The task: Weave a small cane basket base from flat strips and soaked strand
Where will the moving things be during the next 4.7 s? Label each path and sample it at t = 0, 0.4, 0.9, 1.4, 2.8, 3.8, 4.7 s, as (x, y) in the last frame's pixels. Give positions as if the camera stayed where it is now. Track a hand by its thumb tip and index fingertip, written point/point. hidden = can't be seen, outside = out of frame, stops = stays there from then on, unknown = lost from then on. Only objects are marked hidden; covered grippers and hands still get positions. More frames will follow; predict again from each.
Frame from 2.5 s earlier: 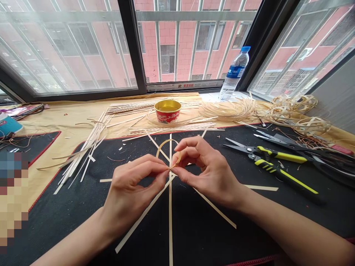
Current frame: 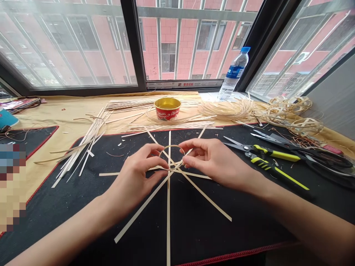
small cane ring: (172, 157) (172, 165) (172, 166) (172, 163) hidden hidden (222, 125)
left hand: (166, 169)/(169, 170) (169, 176)/(169, 156) (166, 179)/(168, 152) (167, 174)/(167, 149) (172, 179)/(184, 177) (170, 180)/(182, 178) (171, 180)/(182, 180)
right hand: (181, 160)/(178, 154) (183, 169)/(177, 166) (182, 172)/(177, 170) (185, 171)/(174, 161) unknown

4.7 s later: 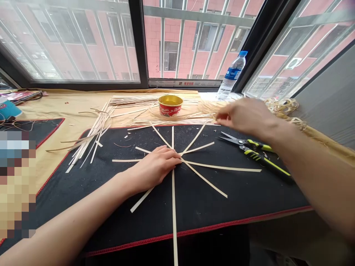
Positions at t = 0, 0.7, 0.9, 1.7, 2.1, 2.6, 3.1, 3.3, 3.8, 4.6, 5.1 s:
small cane ring: (221, 118) (217, 133) stops
left hand: (176, 165)/(185, 166) (176, 165)/(185, 157) (177, 165)/(186, 161) (176, 166)/(186, 165) (176, 165)/(185, 165) (177, 164)/(185, 164) (177, 164)/(186, 163) (178, 164)/(185, 163) (178, 164)/(185, 163) (158, 117)/(149, 108) (161, 131)/(155, 113)
right hand: (216, 120)/(218, 121) (244, 176)/(236, 167) (232, 170)/(230, 163) (196, 126)/(208, 118) (187, 138)/(187, 125) (179, 145)/(173, 129) (182, 141)/(177, 125) (182, 138)/(178, 124) (180, 140)/(174, 125) (178, 140)/(176, 125) (177, 144)/(172, 129)

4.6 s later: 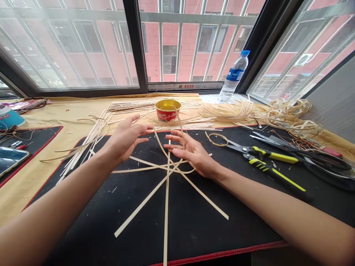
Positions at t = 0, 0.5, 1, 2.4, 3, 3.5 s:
left hand: (152, 125)/(144, 115) (152, 143)/(147, 122) (135, 168)/(128, 168) (192, 143)/(192, 148) (178, 220)/(211, 168) (183, 157)/(163, 114)
right hand: (172, 151)/(171, 133) (171, 155)/(167, 139) (170, 157)/(167, 141) stops

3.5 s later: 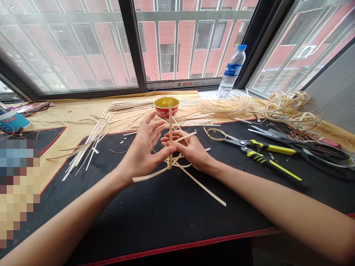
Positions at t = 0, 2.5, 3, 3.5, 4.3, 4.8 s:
small cane ring: (216, 134) hidden hidden hidden (163, 118) (170, 128)
right hand: (166, 142)/(165, 138) (159, 149)/(158, 137) unknown

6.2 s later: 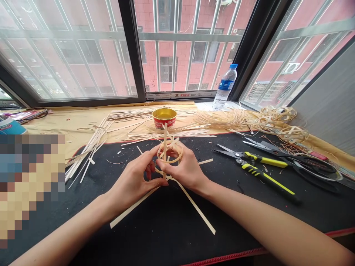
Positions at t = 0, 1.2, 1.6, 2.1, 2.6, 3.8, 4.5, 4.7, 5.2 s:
small cane ring: (170, 152) (166, 158) (166, 159) (167, 161) stops
left hand: (169, 179)/(164, 145) (168, 179)/(167, 148) (170, 175)/(167, 153) (169, 176)/(167, 153) (169, 178)/(168, 152) (173, 179)/(173, 158) (172, 174)/(172, 160) (172, 174)/(171, 155) (172, 174)/(169, 154)
right hand: (157, 162)/(158, 155) (161, 159)/(161, 148) (160, 161)/(159, 152) (186, 193)/(165, 149) (181, 181)/(166, 151) (179, 178)/(168, 153) (179, 180)/(168, 154) stops

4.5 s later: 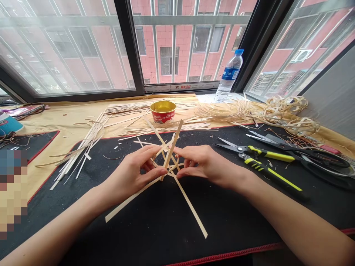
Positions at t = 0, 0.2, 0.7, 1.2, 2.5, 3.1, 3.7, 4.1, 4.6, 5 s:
left hand: (169, 170)/(169, 155) (168, 170)/(168, 150) (169, 170)/(166, 149) (168, 170)/(167, 149) (168, 177)/(167, 154) (168, 169)/(169, 152) (167, 174)/(166, 153) (167, 174)/(169, 153) stops
right hand: (177, 176)/(165, 150) (176, 175)/(166, 150) (177, 175)/(166, 151) (176, 176)/(165, 151) (179, 173)/(166, 156) (179, 173)/(168, 158) (179, 173)/(169, 163) (179, 173)/(167, 163) (179, 173)/(174, 169) (178, 174)/(171, 166)

